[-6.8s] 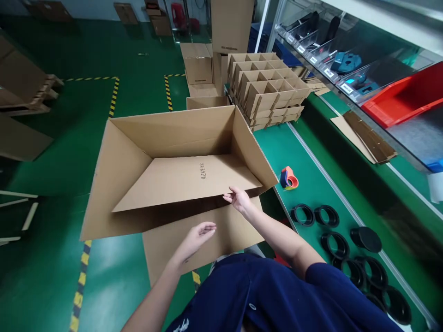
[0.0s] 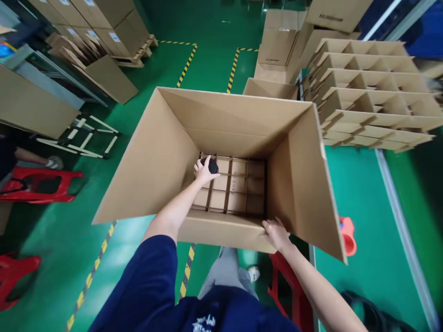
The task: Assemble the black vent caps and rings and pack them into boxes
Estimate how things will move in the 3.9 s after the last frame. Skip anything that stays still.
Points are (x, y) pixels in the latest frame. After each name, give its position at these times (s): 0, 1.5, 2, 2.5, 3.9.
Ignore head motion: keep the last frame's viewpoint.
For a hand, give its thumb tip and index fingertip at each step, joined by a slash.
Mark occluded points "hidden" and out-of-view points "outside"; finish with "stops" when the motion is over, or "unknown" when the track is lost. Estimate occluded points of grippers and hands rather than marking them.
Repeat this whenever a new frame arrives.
right hand: (264, 235)/(260, 228) (275, 237)/(265, 222) outside outside unknown

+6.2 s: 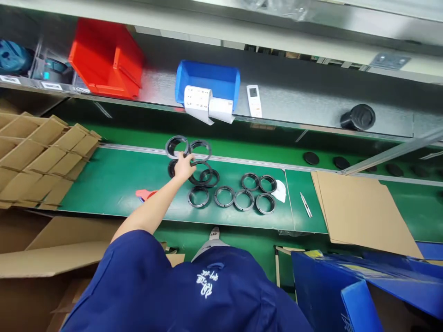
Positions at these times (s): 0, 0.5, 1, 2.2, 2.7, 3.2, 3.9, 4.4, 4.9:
orange tape dispenser: (145, 196) (145, 196) (155, 201) (129, 193) stops
bunch of black rings: (188, 159) (178, 171) stops
bunch of black rings: hidden (235, 161) (230, 166) (303, 178) (314, 185) (314, 188) (279, 184) stops
white cloth: (280, 191) (280, 191) (280, 191) (280, 191) (280, 191) (302, 157) (299, 114) stops
small metal snips: (306, 205) (306, 205) (306, 205) (306, 205) (306, 205) (306, 205) (306, 205) (305, 197) (318, 206)
left hand: (194, 168)/(194, 160) (184, 180)/(184, 167) (163, 202)/(158, 198) (237, 205)/(241, 197) (274, 194)/(277, 190) (300, 159)/(301, 161) (256, 197)/(258, 191) (249, 207)/(256, 199) (240, 205)/(245, 195)

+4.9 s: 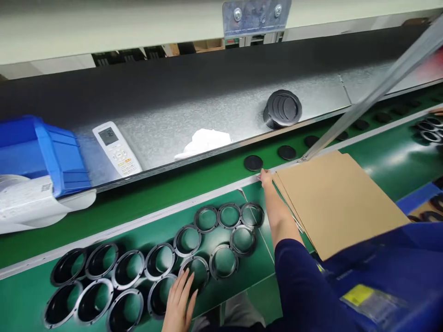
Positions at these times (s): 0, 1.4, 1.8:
black round vent cap: (253, 163) outside outside
left hand: (193, 295)/(196, 273) (62, 331)/(103, 314) (81, 320)/outside
right hand: (262, 169)/(262, 170) outside/(97, 331) outside/(110, 331)

